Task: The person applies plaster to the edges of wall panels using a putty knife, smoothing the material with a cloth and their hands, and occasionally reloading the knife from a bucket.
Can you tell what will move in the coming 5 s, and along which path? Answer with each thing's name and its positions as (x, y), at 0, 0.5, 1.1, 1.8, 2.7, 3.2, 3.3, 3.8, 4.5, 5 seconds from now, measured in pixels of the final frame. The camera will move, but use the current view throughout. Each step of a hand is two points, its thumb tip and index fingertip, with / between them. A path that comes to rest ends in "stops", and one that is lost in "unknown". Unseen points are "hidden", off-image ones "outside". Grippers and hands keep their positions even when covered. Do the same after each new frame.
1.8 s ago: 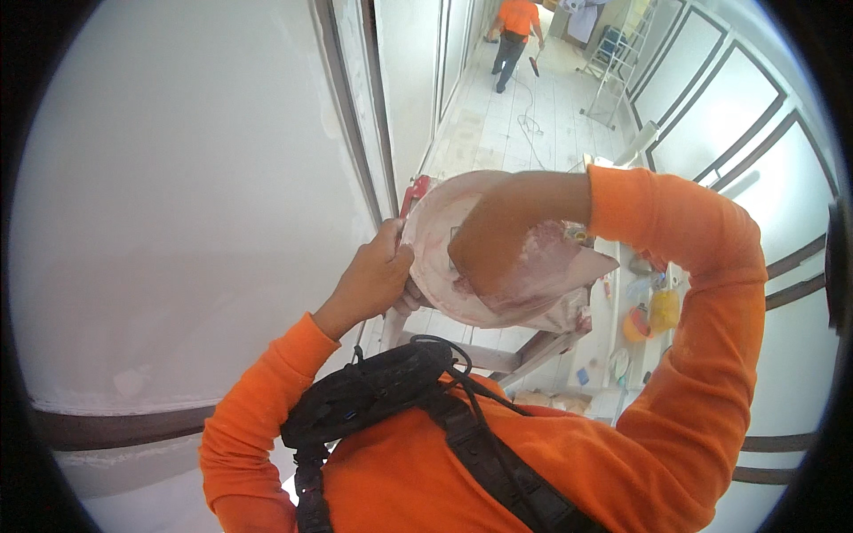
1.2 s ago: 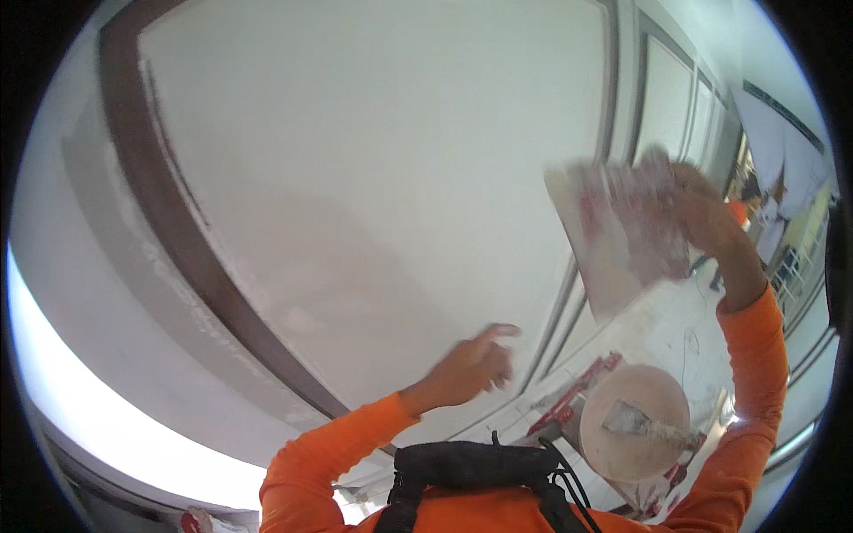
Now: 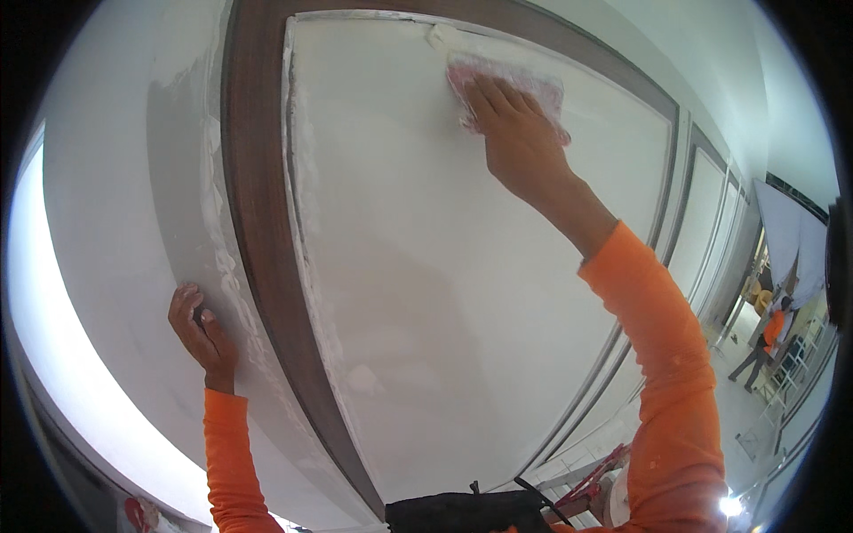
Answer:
wide red plaster-stained scraper: (508, 96) (524, 65) (438, 45) (497, 67) (489, 54) (464, 56) (523, 85) (511, 75) (543, 92) (566, 107)
right hand: (490, 124)/(473, 86) (509, 81)/(525, 73) (441, 92)/(449, 35) (482, 105)/(459, 60) (473, 71)/(487, 68) (472, 98)/(472, 50) (502, 115)/(488, 74) (493, 114)/(472, 73) (456, 69)/(469, 70) (561, 131)/(573, 94)

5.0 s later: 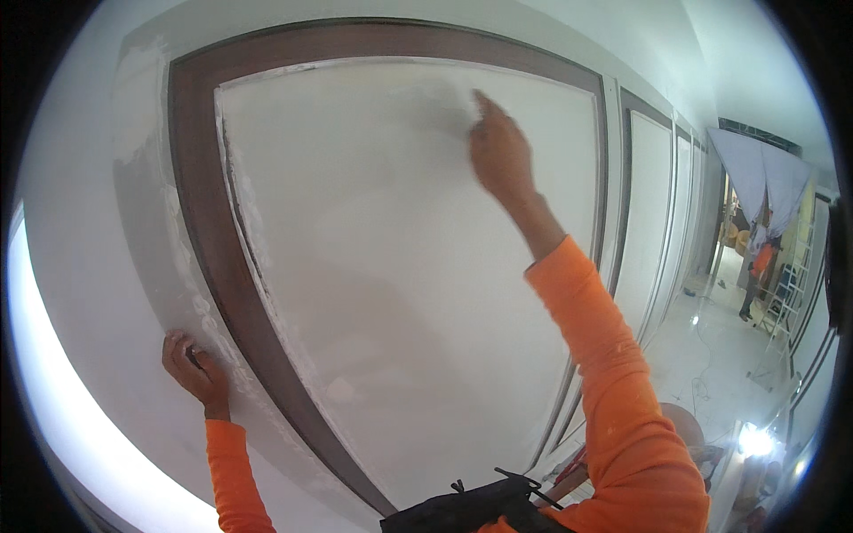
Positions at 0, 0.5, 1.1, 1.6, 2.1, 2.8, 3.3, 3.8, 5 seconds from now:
wide red plaster-stained scraper: (476, 107) (468, 79) (543, 94) (352, 77) (419, 117) (358, 91) (491, 87) (277, 127) (291, 132)
right hand: (475, 130)/(481, 93) (448, 101)/(467, 82) (540, 104)/(549, 89) (342, 101)/(355, 93) (421, 107)/(418, 92) (342, 134)/(317, 102) (476, 109)/(489, 77) (228, 136)/(261, 87) (264, 173)/(247, 136)

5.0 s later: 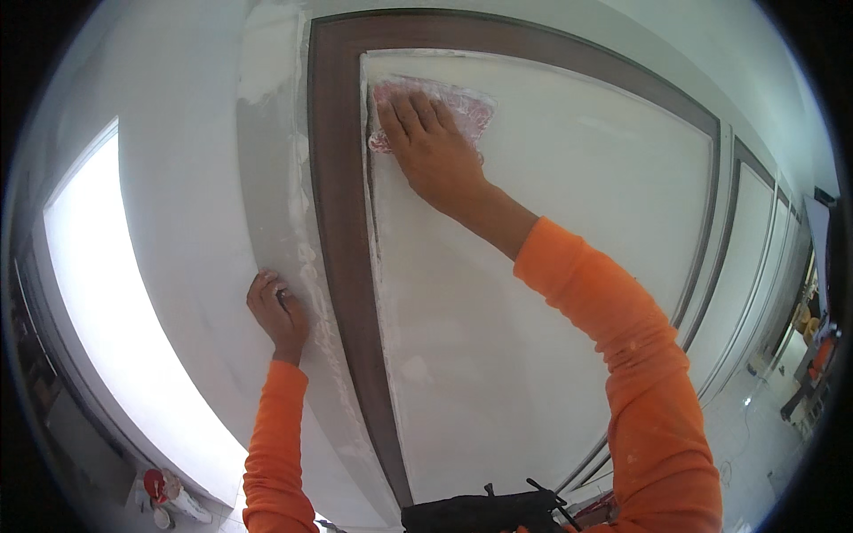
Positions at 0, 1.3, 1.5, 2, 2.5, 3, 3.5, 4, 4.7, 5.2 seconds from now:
wide red plaster-stained scraper: (433, 112) (435, 87) (437, 127) (437, 105) (444, 96) (460, 282) (450, 266) (666, 346) (696, 516) outside
left hand: (281, 294)/(281, 283) (286, 292)/(285, 284) (284, 292)/(285, 284) (284, 292)/(285, 285) (284, 293)/(285, 285) (283, 290)/(283, 282) (287, 294)/(286, 283) (282, 284)/(271, 270) (609, 471)/(605, 475) (649, 475)/(640, 474)
right hand: (399, 145)/(388, 106) (425, 112)/(398, 85) (430, 157)/(398, 133) (427, 136)/(395, 109) (427, 121)/(400, 93) (438, 303)/(412, 273) (431, 312)/(409, 280) (682, 341)/(671, 330) (702, 503)/(696, 498) (686, 523)/(690, 521)

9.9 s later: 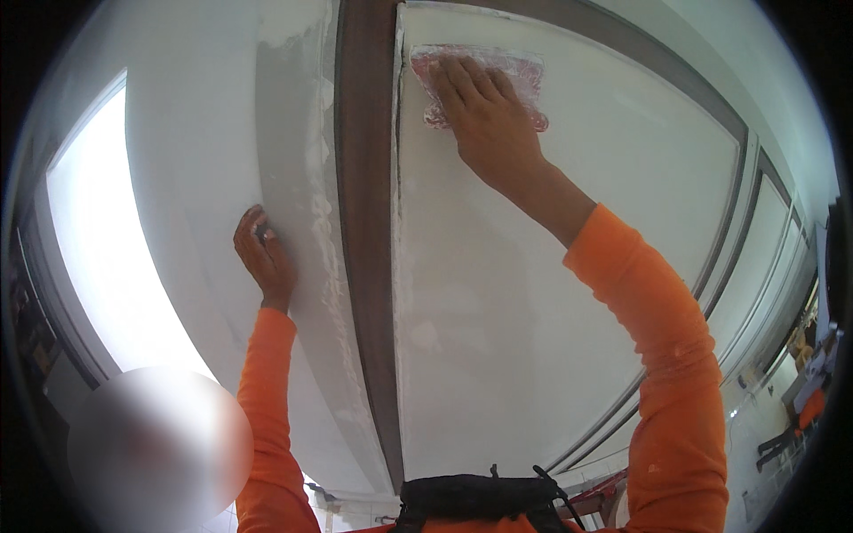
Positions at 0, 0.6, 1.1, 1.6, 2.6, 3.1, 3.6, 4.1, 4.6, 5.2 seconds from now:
wide red plaster-stained scraper: (478, 83) (491, 74) (473, 104) (480, 70) (477, 62) (473, 221) (473, 53) (492, 65) (446, 112) (466, 212)
right hand: (453, 112)/(443, 74) (470, 86)/(456, 57) (446, 125)/(440, 103) (458, 82)/(446, 55) (457, 77)/(434, 46) (446, 255)/(434, 224) (451, 67)/(434, 40) (460, 82)/(444, 44) (467, 133)/(448, 108) (448, 261)/(425, 223)

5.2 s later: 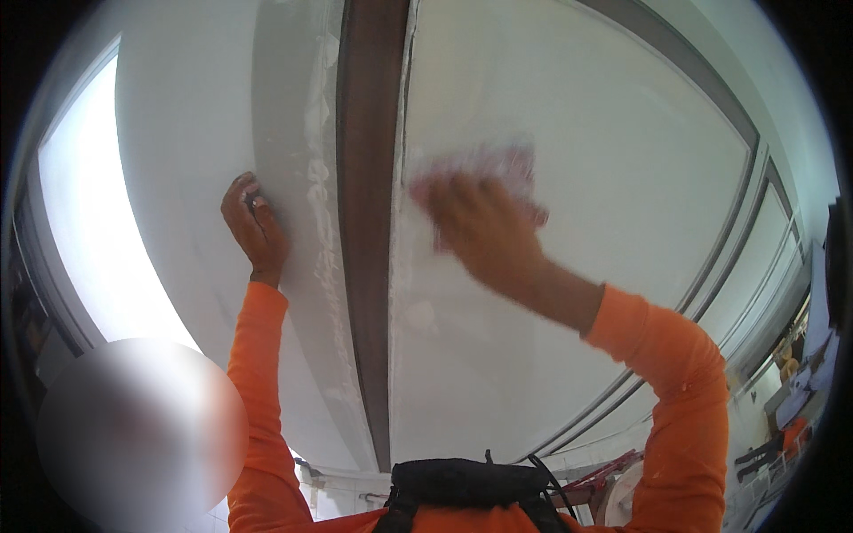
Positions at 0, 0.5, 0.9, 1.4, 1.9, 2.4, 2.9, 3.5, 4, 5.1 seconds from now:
wide red plaster-stained scraper: (477, 184) (500, 77) (517, 62) (480, 123) (455, 202) (478, 157) (474, 259) (485, 216) (469, 225) (469, 247)
right hand: (453, 234)/(432, 193) (469, 108)/(455, 67) (487, 82)/(471, 38) (452, 157)/(439, 120) (476, 246)/(467, 200) (471, 200)/(458, 153) (452, 293)/(440, 256) (485, 231)/(471, 198) (463, 244)/(444, 212) (455, 278)/(439, 248)

